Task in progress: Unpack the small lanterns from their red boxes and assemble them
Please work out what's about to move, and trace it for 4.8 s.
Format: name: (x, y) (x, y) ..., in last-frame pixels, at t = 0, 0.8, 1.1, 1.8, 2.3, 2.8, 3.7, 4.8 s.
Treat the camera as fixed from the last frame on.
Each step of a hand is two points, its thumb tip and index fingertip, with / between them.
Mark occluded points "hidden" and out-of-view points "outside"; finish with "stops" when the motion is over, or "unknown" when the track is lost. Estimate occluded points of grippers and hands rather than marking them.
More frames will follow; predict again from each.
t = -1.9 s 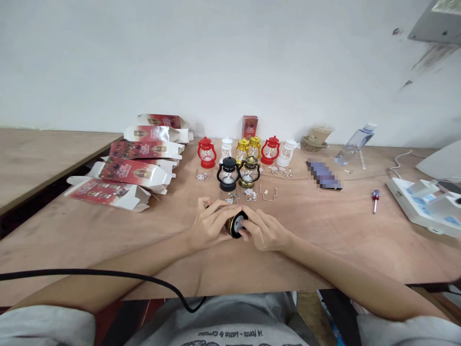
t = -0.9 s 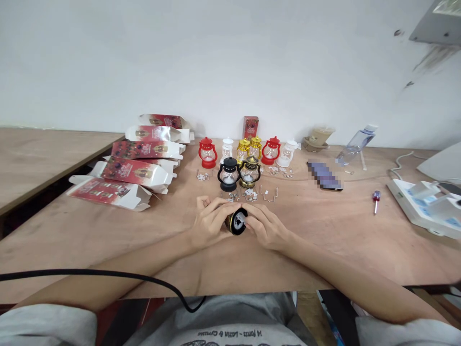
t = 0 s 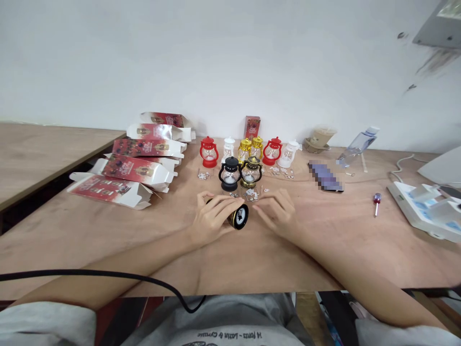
bronze mini lantern: (234, 214) (234, 217) (234, 216) (234, 216) (234, 216) (236, 211) (238, 190) (236, 205)
left hand: (242, 220)/(243, 203) (242, 221)/(246, 205) (243, 221)/(245, 204) (243, 223)/(245, 203) (243, 224)/(244, 203) (242, 214)/(249, 202) (238, 199)/(257, 196) (235, 212)/(247, 192)
right hand: (256, 206)/(257, 206) (246, 220)/(245, 219) (247, 219)/(244, 217) (245, 220)/(243, 219) (248, 219)/(242, 222) (252, 200)/(245, 203) (256, 199)/(253, 202) (254, 208)/(252, 209)

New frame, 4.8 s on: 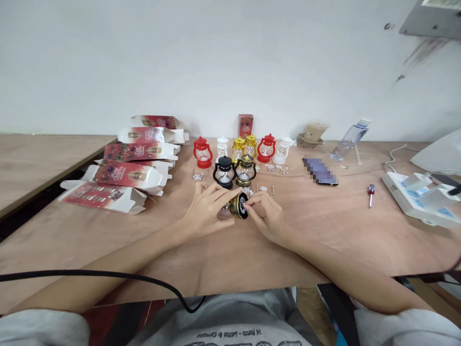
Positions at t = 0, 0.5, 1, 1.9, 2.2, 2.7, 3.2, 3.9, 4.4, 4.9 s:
bronze mini lantern: (230, 205) (237, 197) (253, 154) (266, 165) (268, 169) (268, 174) (269, 168) stops
red lantern box: (246, 126) (246, 126) (246, 126) (246, 126) (246, 126) (246, 126) (246, 126) (244, 127) (245, 129) (280, 42)
left hand: (231, 212)/(241, 191) (237, 203)/(248, 188) (262, 184)/(278, 189) (265, 165)/(271, 163) (269, 170)/(272, 169) (277, 172)/(278, 172) (282, 203)/(292, 195) (253, 253)/(269, 236) (255, 249)/(269, 235) (249, 226)/(256, 216)
right hand: (249, 207)/(246, 208) (251, 198)/(252, 200) (256, 186)/(257, 194) (270, 188)/(261, 194) (271, 188)/(262, 192) (270, 190)/(265, 192) (279, 170)/(271, 166) (241, 127)/(245, 114) (245, 135)/(244, 117) (306, 30)/(313, 11)

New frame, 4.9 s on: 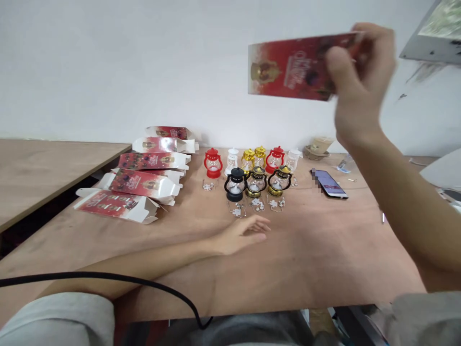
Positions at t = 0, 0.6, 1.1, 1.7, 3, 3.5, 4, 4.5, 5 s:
red lantern box: (303, 67) (252, 215) (239, 202) (245, 210) (250, 220) (222, 165) (243, 134) (228, 124) (235, 125)
black mini lantern: hidden hidden hidden hidden (288, 192) (320, 186) (305, 184) (323, 183) (323, 183)
left hand: (264, 238)/(270, 228) (243, 225)/(240, 210) (224, 204)/(232, 205) (232, 215)/(235, 202) (245, 248)/(222, 205) (231, 191)/(205, 137) (252, 154)/(257, 117) (243, 138)/(250, 112) (248, 140)/(246, 104)
right hand: (330, 59)/(334, 41) (279, 206)/(269, 193) (284, 206)/(275, 196) (271, 208)/(270, 214) (290, 190)/(288, 191) (331, 166)/(333, 168) (309, 162)/(311, 162) (249, 141)/(262, 134) (250, 139)/(269, 131)

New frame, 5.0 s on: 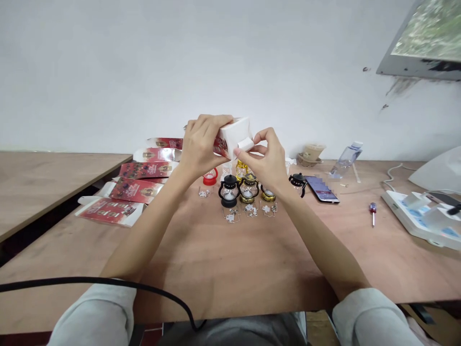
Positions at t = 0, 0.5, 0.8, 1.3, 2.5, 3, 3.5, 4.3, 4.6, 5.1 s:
red lantern box: (223, 138) (224, 149) (224, 152) (230, 163) (171, 149) (133, 170) stops
black mini lantern: (295, 185) (295, 185) (295, 185) (295, 185) (295, 185) (293, 188) (281, 176) (244, 138) (241, 136) (244, 149)
thin wire lantern handle: hidden hidden hidden hidden hidden hidden hidden (260, 135) (271, 131) (271, 146)
left hand: (236, 151)/(232, 120) (236, 158)/(237, 139) (236, 163)/(240, 147) (241, 181)/(239, 156) (142, 120)/(124, 113) (128, 160)/(105, 163) (89, 136)/(81, 133) (243, 159)/(234, 151) (236, 153)/(229, 145) (235, 146)/(228, 149)
right hand: (236, 150)/(253, 143) (245, 157)/(242, 133) (249, 157)/(237, 142) (260, 164)/(248, 162) (240, 171)/(241, 155) (290, 183)/(289, 165) unknown

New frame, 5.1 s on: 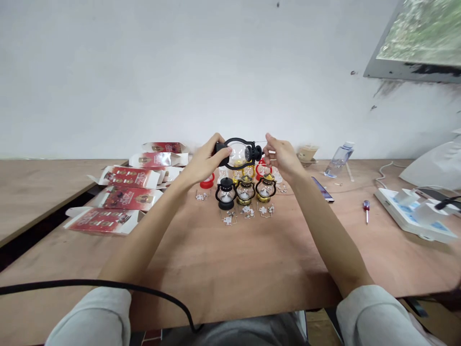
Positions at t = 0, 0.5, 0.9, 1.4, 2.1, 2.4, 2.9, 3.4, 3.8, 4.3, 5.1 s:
black mini lantern: (238, 153) (245, 159) (243, 159) (244, 158) (239, 151) (237, 156) (238, 161) (213, 144) (185, 123) (230, 165) (224, 159)
thin wire lantern handle: (265, 149) (266, 149) (265, 149) (267, 148) (269, 138) (266, 143) (262, 145) (288, 160) (288, 200) (286, 214) (286, 214)
small white battery cover: hidden hidden hidden hidden hidden hidden hidden (207, 131) (187, 104) (240, 164) (232, 159)
left hand: (230, 149)/(224, 153) (232, 149)/(229, 155) (231, 150)/(227, 157) (231, 149)/(227, 157) (222, 140)/(221, 152) (219, 144)/(221, 156) (221, 153)/(224, 163) (220, 144)/(205, 124) (208, 129)/(185, 103) (242, 178)/(241, 154) (235, 166)/(233, 153)
right hand: (264, 131)/(273, 151) (260, 136)/(261, 155) (266, 132)/(271, 158) (267, 131)/(276, 157) (280, 122)/(262, 150) (273, 124)/(260, 155) (273, 130)/(262, 161) (286, 161)/(296, 170) (287, 200)/(289, 204) (263, 175)/(264, 178) (245, 165)/(247, 169)

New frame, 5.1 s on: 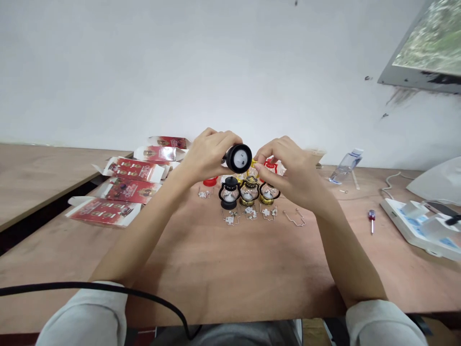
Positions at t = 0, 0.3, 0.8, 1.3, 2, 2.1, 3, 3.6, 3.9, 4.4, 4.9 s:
black mini lantern: (235, 158) (239, 162) (240, 162) (240, 159) (240, 162) (240, 162) (239, 162) (240, 162) (241, 165) (241, 160) (237, 149)
small white battery cover: (241, 158) (245, 162) (245, 162) (246, 159) (247, 161) (247, 161) (246, 161) (246, 161) (248, 165) (256, 158) (295, 213)
left hand: (243, 165)/(242, 151) (250, 169)/(246, 154) (249, 165)/(245, 153) (246, 164)/(243, 150) (246, 164)/(245, 151) (246, 164)/(245, 152) (245, 166)/(242, 153) (243, 166)/(242, 154) (245, 171)/(243, 158) (247, 169)/(242, 153) (246, 158)/(242, 138)
right hand: (256, 165)/(258, 170) (242, 168)/(251, 169) (247, 165)/(250, 169) (249, 164)/(251, 168) (257, 157)/(263, 161) (257, 156)/(263, 161) (251, 163)/(256, 162) (251, 160)/(250, 162) (248, 164)/(252, 161) (262, 154)/(264, 151) (299, 208)/(295, 206)

